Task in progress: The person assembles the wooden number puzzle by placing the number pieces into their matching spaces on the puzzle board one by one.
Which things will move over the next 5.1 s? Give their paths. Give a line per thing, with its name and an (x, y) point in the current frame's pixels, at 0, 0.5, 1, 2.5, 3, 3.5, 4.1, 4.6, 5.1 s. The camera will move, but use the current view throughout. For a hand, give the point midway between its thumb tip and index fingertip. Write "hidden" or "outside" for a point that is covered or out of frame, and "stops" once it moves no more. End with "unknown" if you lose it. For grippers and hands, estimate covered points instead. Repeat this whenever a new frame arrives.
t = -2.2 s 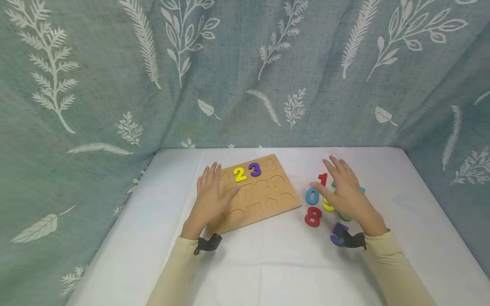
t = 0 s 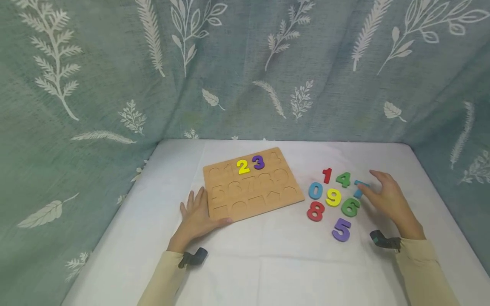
blue wooden number 7: (361, 190) (361, 190) (361, 190) (364, 187) (365, 188) (363, 184) (356, 179) (346, 176) (334, 175)
right hand: (354, 177) (354, 181) (353, 187) (351, 189) (351, 189) (348, 186) (340, 181) (331, 177) (319, 174)

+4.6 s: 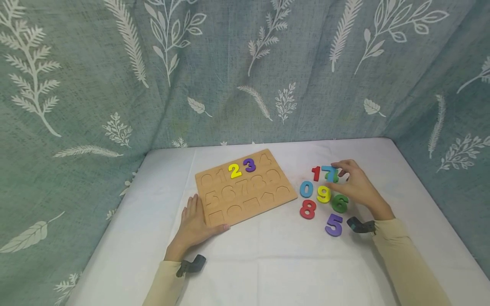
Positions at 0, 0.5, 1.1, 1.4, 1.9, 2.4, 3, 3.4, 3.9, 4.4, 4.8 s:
blue wooden number 7: (330, 173) (318, 171) (296, 172) (289, 172) (278, 173) (268, 175) (255, 176) (251, 178) (246, 180) (243, 183) (242, 184)
right hand: (319, 175) (307, 173) (285, 174) (278, 174) (267, 174) (256, 176) (245, 178) (241, 179) (235, 181) (233, 184) (233, 185)

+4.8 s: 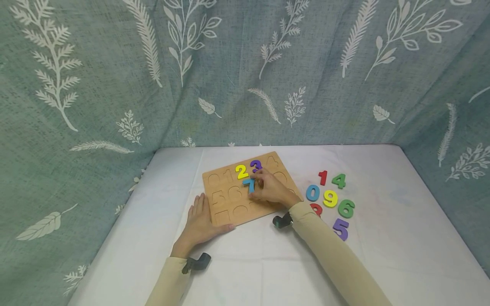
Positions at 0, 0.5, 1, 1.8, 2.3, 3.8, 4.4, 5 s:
right hand: (240, 185) (240, 186) (239, 186) (240, 187) (239, 187) (239, 186) (253, 167) (291, 158)

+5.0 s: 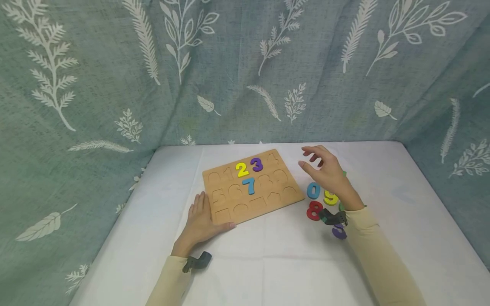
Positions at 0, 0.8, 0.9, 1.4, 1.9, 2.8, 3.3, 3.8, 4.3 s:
right hand: (291, 156) (322, 169) (324, 171) (325, 186) (322, 191) (320, 195) (320, 195) (320, 194) (320, 190)

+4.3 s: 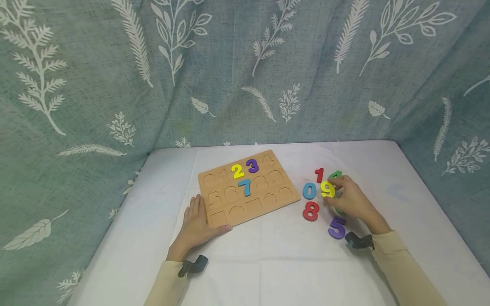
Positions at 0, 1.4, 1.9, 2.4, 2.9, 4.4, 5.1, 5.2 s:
yellow wooden number 9: (328, 190) (306, 171) (295, 169) (286, 171) (281, 173) (276, 177) stops
right hand: (316, 190) (294, 172) (284, 170) (275, 172) (269, 174) stops

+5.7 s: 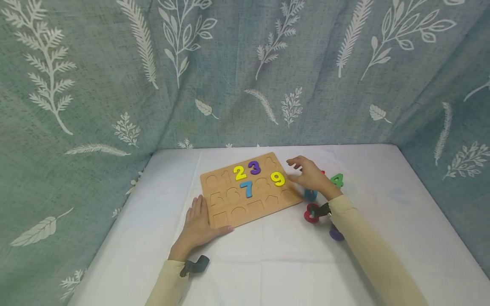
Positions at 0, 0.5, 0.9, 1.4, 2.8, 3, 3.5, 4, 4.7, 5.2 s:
green wooden number 6: (346, 206) (346, 206) (346, 206) (346, 206) (346, 206) (346, 206) (344, 207) (344, 207) (341, 204) (334, 198)
right hand: (278, 169) (302, 166) (323, 172) (336, 184) (336, 207) (336, 207) (336, 208) (335, 208) (331, 204) (323, 197)

